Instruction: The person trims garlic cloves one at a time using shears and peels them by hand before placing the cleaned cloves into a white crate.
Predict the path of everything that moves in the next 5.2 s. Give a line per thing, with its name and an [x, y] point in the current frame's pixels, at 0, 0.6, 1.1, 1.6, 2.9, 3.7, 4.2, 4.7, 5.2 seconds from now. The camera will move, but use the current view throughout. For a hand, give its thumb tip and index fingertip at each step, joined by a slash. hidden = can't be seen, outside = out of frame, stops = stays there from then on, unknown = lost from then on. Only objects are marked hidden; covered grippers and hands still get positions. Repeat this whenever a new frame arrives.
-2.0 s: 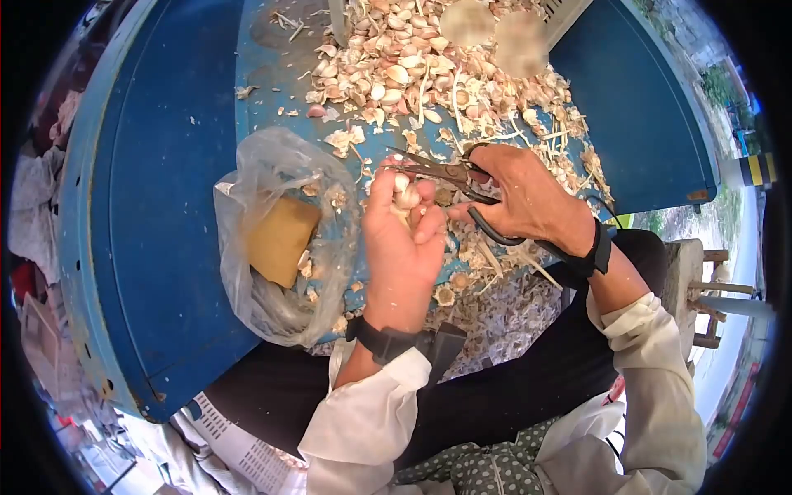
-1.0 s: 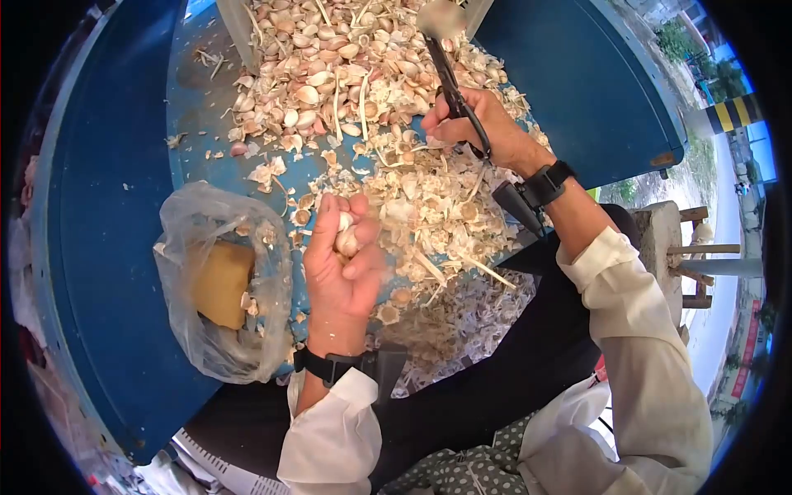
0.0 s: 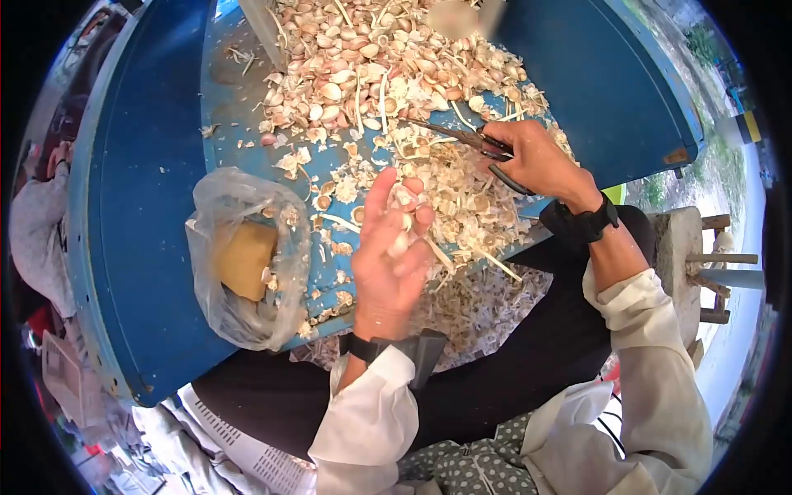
black-handled metal shears: [480, 142] [413, 86] [477, 123] [490, 171] [474, 213] [437, 131] [444, 141] [423, 132] [422, 114]
handful of garlic cloves: hidden hidden hidden hidden hidden hidden [370, 218] [389, 214] [395, 206]
left hand: [388, 207]/[387, 170] [220, 428]/[223, 421] [407, 315]/[382, 277] [424, 191]/[418, 175] [430, 193]/[427, 182] [425, 150]/[439, 157] [357, 197]/[373, 194] [349, 182]/[391, 172] [382, 166]/[396, 171]
right hand: [482, 163]/[494, 153] [433, 103]/[436, 94] [453, 190]/[471, 156] [490, 209]/[520, 183] [475, 234]/[487, 208] [448, 149]/[460, 136] [469, 160]/[472, 149] [423, 167]/[429, 158] [432, 129]/[446, 121]

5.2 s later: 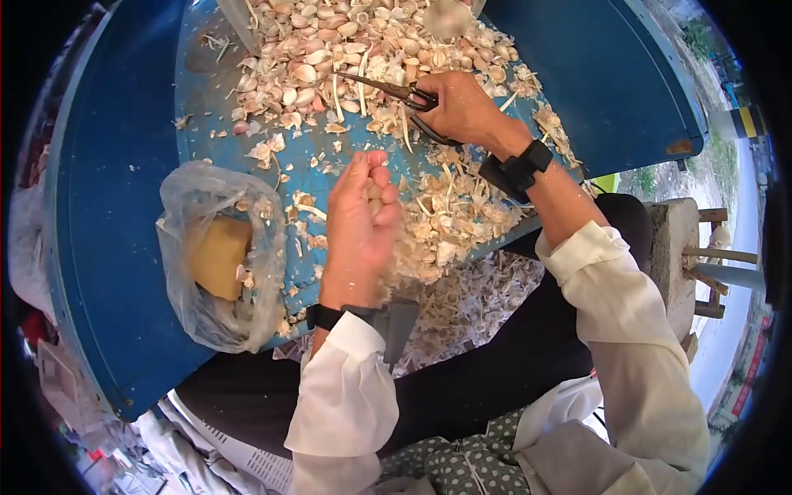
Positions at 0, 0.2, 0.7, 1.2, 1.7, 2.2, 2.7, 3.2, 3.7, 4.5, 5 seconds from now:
black-handled metal shears: [403, 94] [393, 109] [381, 111] [371, 81] [323, 88] [389, 57] [422, 98] [458, 101] [440, 98] [381, 67] [395, 92]
handful of garlic cloves: [374, 196] [382, 188] [365, 194] [375, 182] [359, 190] [344, 193] [371, 180] hidden hidden [373, 169] [375, 178]
left hand: [358, 152]/[374, 157] [368, 146]/[389, 150] [357, 157]/[372, 152] [357, 158]/[376, 153] [337, 157]/[357, 157] [316, 159]/[335, 152] [359, 149]/[372, 147] [432, 146]/[429, 143] [396, 142]/[412, 144] [344, 139]/[367, 134] [371, 137]/[382, 127]
right hand: [415, 110]/[431, 102] [420, 122]/[431, 114] [405, 122]/[412, 108] [384, 101]/[400, 95] [356, 106]/[357, 97] [403, 81]/[419, 77] [443, 122]/[447, 111] [452, 138]/[466, 134] [426, 146]/[445, 142] [389, 96]/[407, 87] [383, 126]/[398, 128]

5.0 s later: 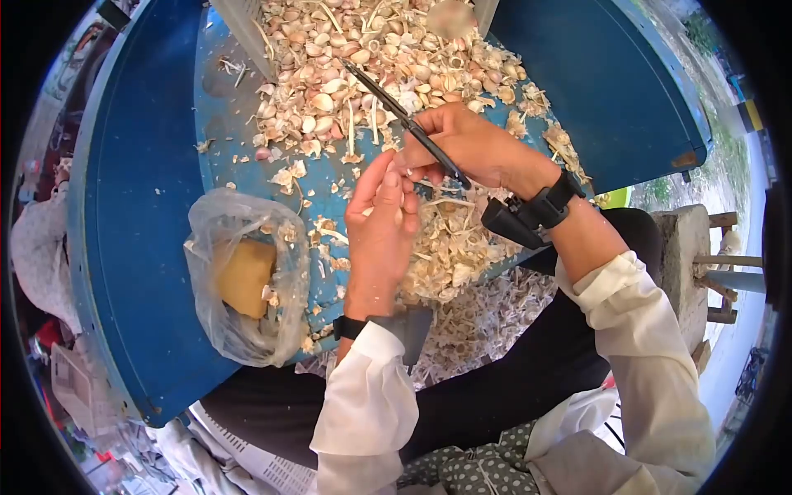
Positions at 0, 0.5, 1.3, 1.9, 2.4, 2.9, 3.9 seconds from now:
black-handled metal shears: [408, 125] [446, 195] [464, 94] [478, 181] [476, 96] [438, 129] [483, 187]
handful of garlic cloves: [393, 205] [396, 216] [422, 205] [395, 210] [405, 205] [423, 196] [403, 207]
left hand: [387, 168]/[398, 157] [373, 187]/[381, 183] [408, 167]/[419, 159] [415, 188]/[421, 176] [414, 187]/[423, 169] [436, 164]/[440, 157] [410, 181]/[403, 165]
right hand: [398, 159]/[413, 159] [447, 232]/[486, 200] [469, 111]/[480, 107] [491, 221]/[517, 183] [469, 116]/[490, 115] [463, 150]/[473, 131] [479, 218]/[515, 192]

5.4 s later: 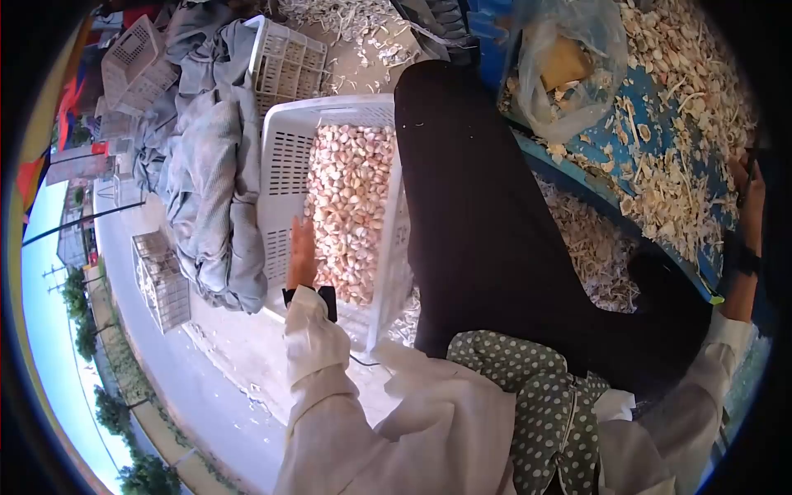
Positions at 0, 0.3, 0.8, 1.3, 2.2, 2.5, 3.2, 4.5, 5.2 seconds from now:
black-handled metal shears: [750, 167] hidden [693, 217] [673, 207] [666, 244] [660, 253] [755, 221] [736, 160] [719, 209]
left hand: [319, 235]/[301, 214] [426, 200]/[429, 166] [667, 237]/[669, 221] [646, 209]/[651, 203] [648, 212]/[650, 200] [647, 221]/[646, 213] [671, 191]/[672, 198] [702, 171]/[701, 178] [705, 157]/[702, 157]
right hand: [744, 169]/[740, 157] [742, 240]/[752, 229] [675, 245]/[682, 235] [665, 230]/[674, 224] [653, 273]/[676, 259] [650, 274]/[666, 271] [746, 223]/[745, 231] [733, 171]/[737, 176] [709, 230]/[723, 231]

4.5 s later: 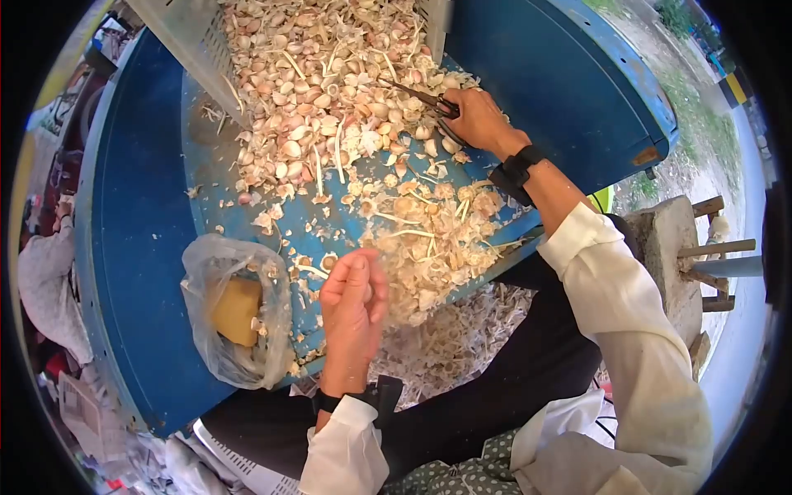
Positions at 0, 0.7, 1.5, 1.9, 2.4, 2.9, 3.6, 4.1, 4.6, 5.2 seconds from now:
black-handled metal shears: [433, 103] [423, 239] [417, 267] [466, 114] [459, 106] [422, 178] [409, 219] [403, 234] [448, 142] [424, 194]
handful of garlic cloves: hidden [357, 254] [359, 259] [371, 271] [383, 249] [395, 230] [395, 247] [358, 266] [357, 269] [397, 268]
left hand: [359, 257]/[375, 252] [340, 253]/[355, 234] [338, 259]/[348, 237] [335, 245]/[360, 232] [383, 216]/[400, 214] [400, 228]/[403, 215] [386, 245]/[404, 246] [341, 254]/[347, 238] [340, 264]/[342, 243] [365, 236]/[389, 235]
right hand: [443, 116]/[453, 110] [428, 281]/[458, 236] [414, 301]/[459, 290] [454, 137]/[473, 135] [470, 133]/[472, 124] [413, 226]/[429, 210] [414, 251]/[428, 233] [420, 272]/[444, 230] [432, 183]/[463, 181] [446, 191]/[448, 179]

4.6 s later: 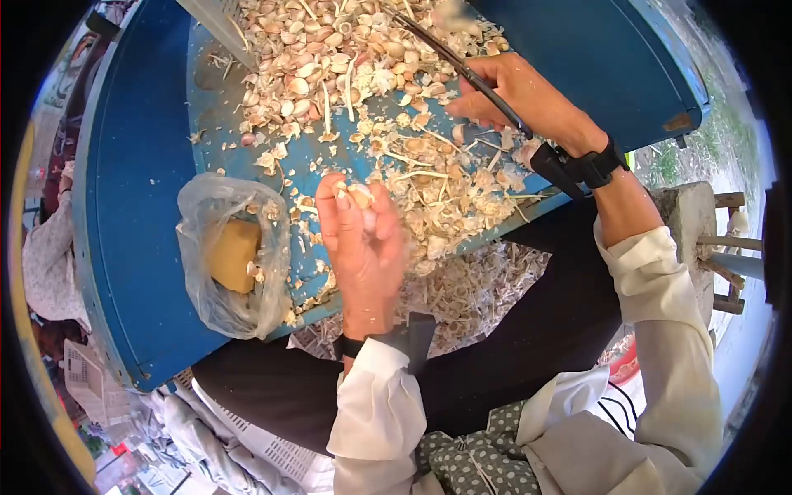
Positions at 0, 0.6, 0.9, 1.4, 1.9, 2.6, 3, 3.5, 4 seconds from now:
black-handled metal shears: [468, 74] [439, 135] [438, 106] [451, 40] [407, 107] [449, 146] [443, 161] [439, 180] [439, 71]
handful of garlic cloves: [360, 204] [405, 207] [420, 178] [392, 199] [427, 172] [374, 186] [357, 196] [332, 204] [334, 197]
left hand: [340, 196]/[345, 175] [371, 170]/[398, 171] [436, 162]/[428, 144] [360, 170]/[379, 164] [404, 124]/[429, 135] [392, 167]/[394, 156] [377, 183]/[378, 165] [356, 193]/[360, 179] [344, 179]/[347, 170]
right hand: [448, 116]/[482, 118] [463, 134]/[466, 120] [437, 157]/[445, 144] [454, 60]/[463, 57] [432, 112]/[439, 94] [463, 180]/[489, 143] [460, 187]/[487, 152] [434, 211]/[471, 184] [429, 99]/[450, 96]

